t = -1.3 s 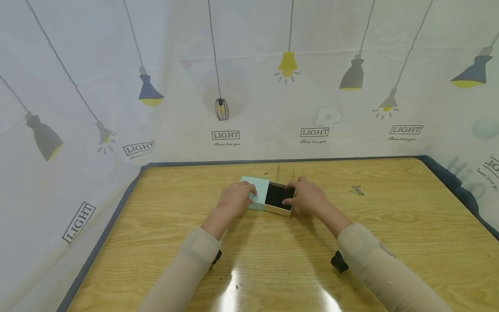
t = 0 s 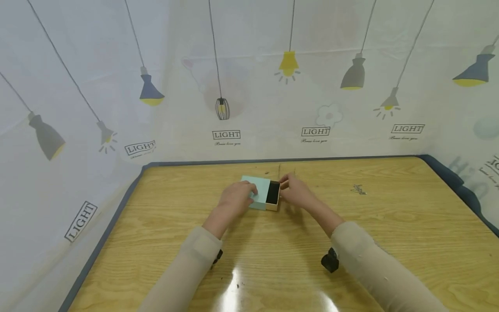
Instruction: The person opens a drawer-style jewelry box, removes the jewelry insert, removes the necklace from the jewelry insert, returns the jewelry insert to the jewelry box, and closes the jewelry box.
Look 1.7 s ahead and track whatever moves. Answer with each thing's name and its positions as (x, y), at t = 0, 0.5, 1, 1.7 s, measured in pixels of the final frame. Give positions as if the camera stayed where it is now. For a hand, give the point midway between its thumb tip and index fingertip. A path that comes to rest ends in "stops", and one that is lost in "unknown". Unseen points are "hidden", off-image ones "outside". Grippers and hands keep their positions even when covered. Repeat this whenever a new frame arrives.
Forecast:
right hand: (280, 185) (270, 184) (269, 184) unknown

